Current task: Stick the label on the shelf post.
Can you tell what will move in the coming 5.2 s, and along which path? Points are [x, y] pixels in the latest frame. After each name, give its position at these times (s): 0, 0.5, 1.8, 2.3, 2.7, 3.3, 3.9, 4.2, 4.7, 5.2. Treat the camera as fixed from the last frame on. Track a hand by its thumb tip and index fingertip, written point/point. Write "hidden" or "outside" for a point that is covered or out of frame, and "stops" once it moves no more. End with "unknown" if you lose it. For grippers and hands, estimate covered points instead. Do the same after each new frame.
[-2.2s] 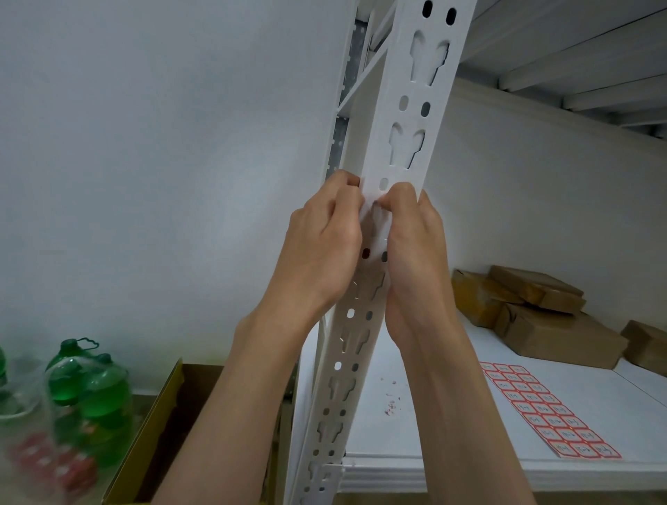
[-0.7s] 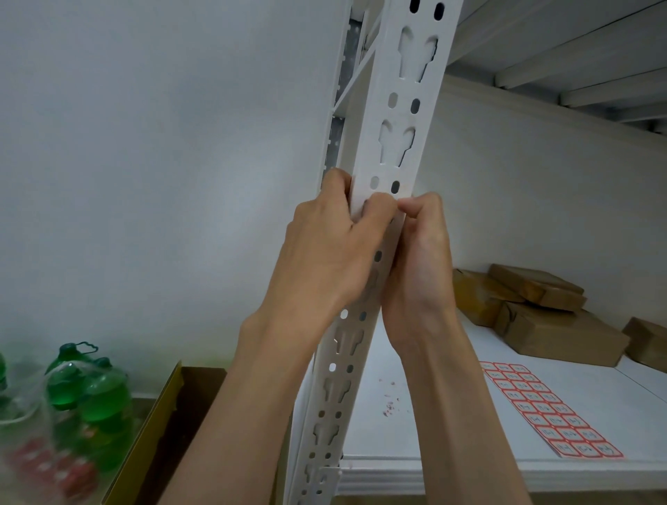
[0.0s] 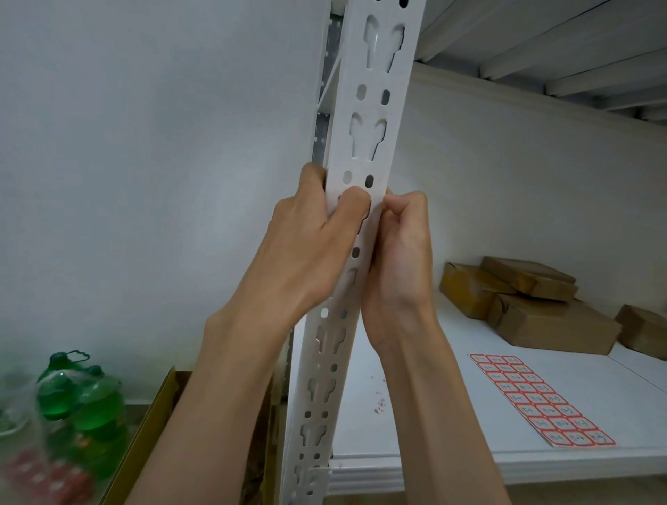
left hand: [355, 184]/[347, 202] [372, 184]/[348, 200] [366, 181]/[368, 197] [367, 180]/[372, 194] [370, 181]/[368, 199] [375, 179]/[371, 196] [366, 188]/[366, 200] [368, 183]/[364, 200] [361, 183]/[362, 200] [360, 189]/[364, 197]
right hand: [378, 197]/[357, 194] [367, 196]/[354, 210] [370, 197]/[343, 211] [370, 196]/[339, 208] [371, 199]/[338, 209] [371, 196]/[335, 204] [372, 197]/[341, 209] [372, 197]/[336, 203] [372, 197]/[350, 218] [375, 197]/[350, 214]

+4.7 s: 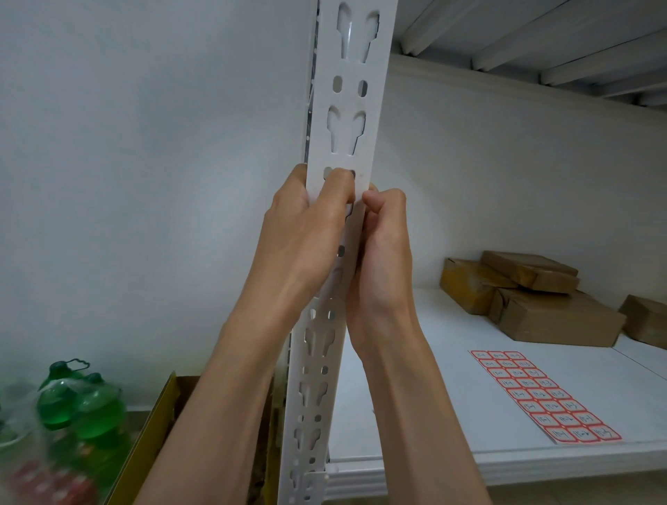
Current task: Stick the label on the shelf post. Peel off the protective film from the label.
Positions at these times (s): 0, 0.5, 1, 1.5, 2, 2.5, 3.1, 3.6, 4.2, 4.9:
left hand: [343, 179]/[346, 197] [343, 186]/[348, 194] [276, 147]/[296, 146] [469, 289]/[477, 283] [373, 377]/[394, 381] [443, 316]/[449, 324] [308, 192]/[298, 182] [301, 197]/[299, 183] stops
right hand: [356, 193]/[332, 216] [359, 194]/[332, 212] [394, 179]/[376, 156] [439, 252]/[415, 239] [467, 299]/[451, 293] [451, 244]/[442, 238] [330, 191]/[339, 179] [328, 186]/[339, 179] [327, 185]/[349, 174] [317, 176]/[354, 149]

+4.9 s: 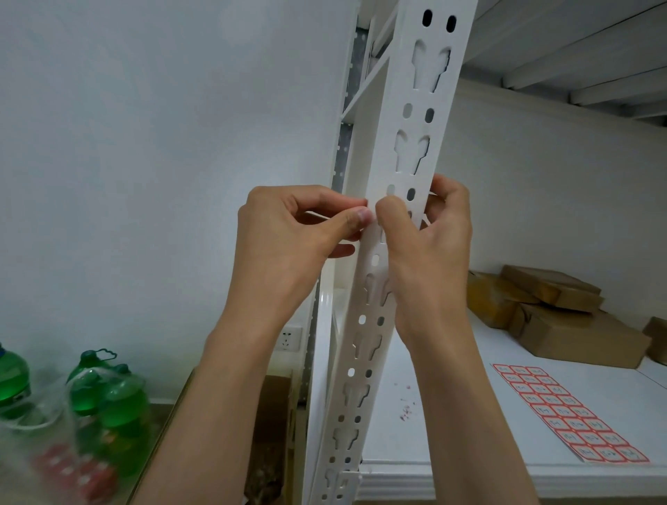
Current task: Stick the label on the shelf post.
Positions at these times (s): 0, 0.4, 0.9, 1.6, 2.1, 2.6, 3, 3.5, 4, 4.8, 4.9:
left hand: [363, 209]/[363, 198] [362, 211]/[363, 201] [361, 208]/[361, 200] [360, 210]/[361, 201] [360, 211]/[363, 201] [362, 210]/[365, 201] [361, 209]/[365, 202] [361, 209]/[363, 201] [364, 210]/[364, 203] [403, 193]/[400, 192] [402, 194]/[400, 193]
right hand: [378, 192]/[414, 169] [383, 195]/[416, 174] [380, 194]/[409, 175] [388, 187]/[408, 174] [397, 188]/[412, 173] [401, 197]/[411, 172] [394, 194]/[392, 184] [397, 191]/[398, 192] [395, 196]/[387, 211] [405, 202]/[384, 205] [407, 201]/[379, 199]

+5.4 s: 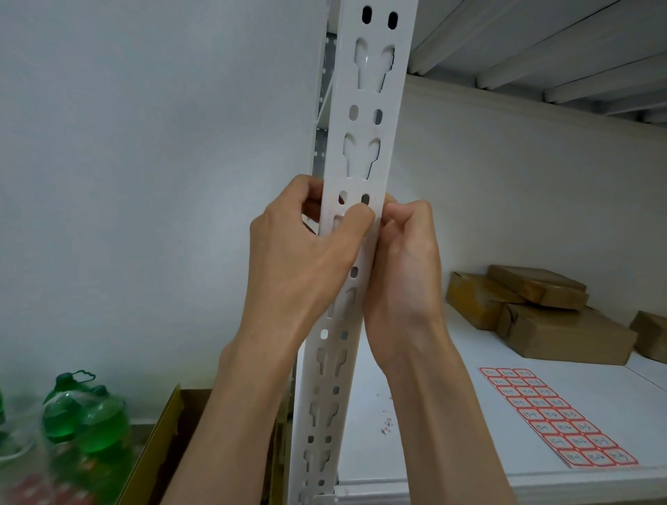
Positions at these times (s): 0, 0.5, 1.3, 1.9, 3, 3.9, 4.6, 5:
left hand: [358, 203]/[352, 199] [358, 203]/[353, 196] [366, 198]/[349, 209] [351, 194]/[344, 213] [324, 218]/[349, 198] [328, 218]/[349, 193] [332, 221]/[345, 189] [338, 221]/[346, 188]
right hand: [379, 209]/[336, 193] [361, 207]/[333, 209] [365, 200]/[330, 206] [364, 206]/[349, 232] [340, 214]/[346, 212] [350, 213]/[351, 217] [346, 218]/[361, 202] [346, 219]/[353, 217]

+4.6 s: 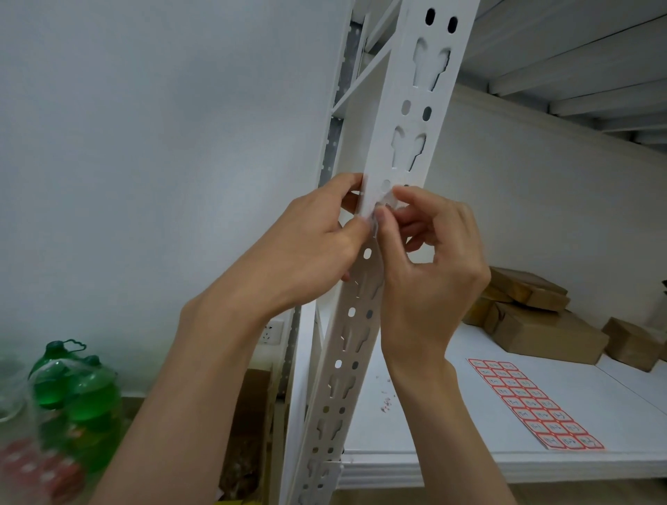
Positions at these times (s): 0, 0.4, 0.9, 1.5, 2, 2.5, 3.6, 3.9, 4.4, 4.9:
left hand: [372, 208]/[382, 179] [377, 208]/[383, 178] [377, 211]/[383, 178] [394, 218]/[380, 164] [373, 197]/[386, 194] [365, 204]/[387, 202] [357, 217]/[372, 195] [373, 211]/[388, 211] [375, 199]/[388, 216] [385, 178]/[409, 211]
right hand: [386, 206]/[402, 192] [386, 207]/[392, 206] [385, 216]/[391, 216] [416, 202]/[428, 197] [447, 196]/[441, 181] [450, 198]/[446, 184] [427, 201]/[432, 217] [427, 204]/[428, 221] [419, 205]/[412, 217] [421, 204]/[412, 212]

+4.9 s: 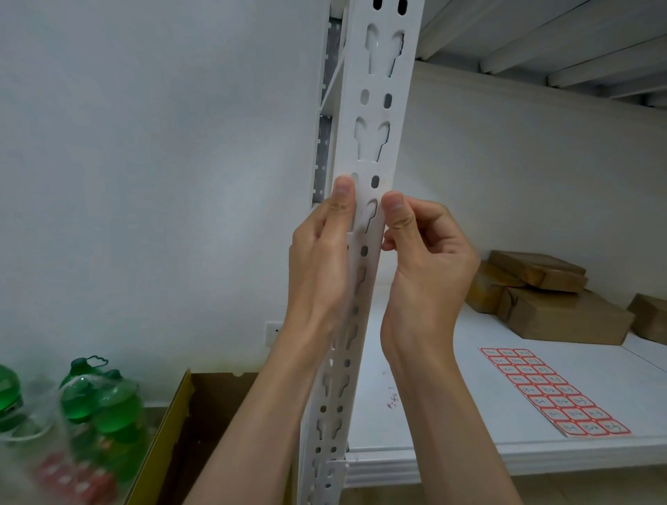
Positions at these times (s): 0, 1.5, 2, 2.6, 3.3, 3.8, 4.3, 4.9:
left hand: [347, 171]/[385, 202] [349, 185]/[342, 176] [363, 179]/[344, 177] [296, 169]/[301, 170] [375, 178]/[356, 176] [354, 181]/[350, 171] [303, 188]/[322, 169] [330, 170]/[324, 174]
right hand: [392, 194]/[385, 203] [385, 197]/[379, 208] [383, 198]/[377, 214] [432, 191]/[401, 237] [387, 191]/[382, 201] [400, 197]/[385, 198] [408, 198]/[399, 196] [386, 179]/[391, 180]

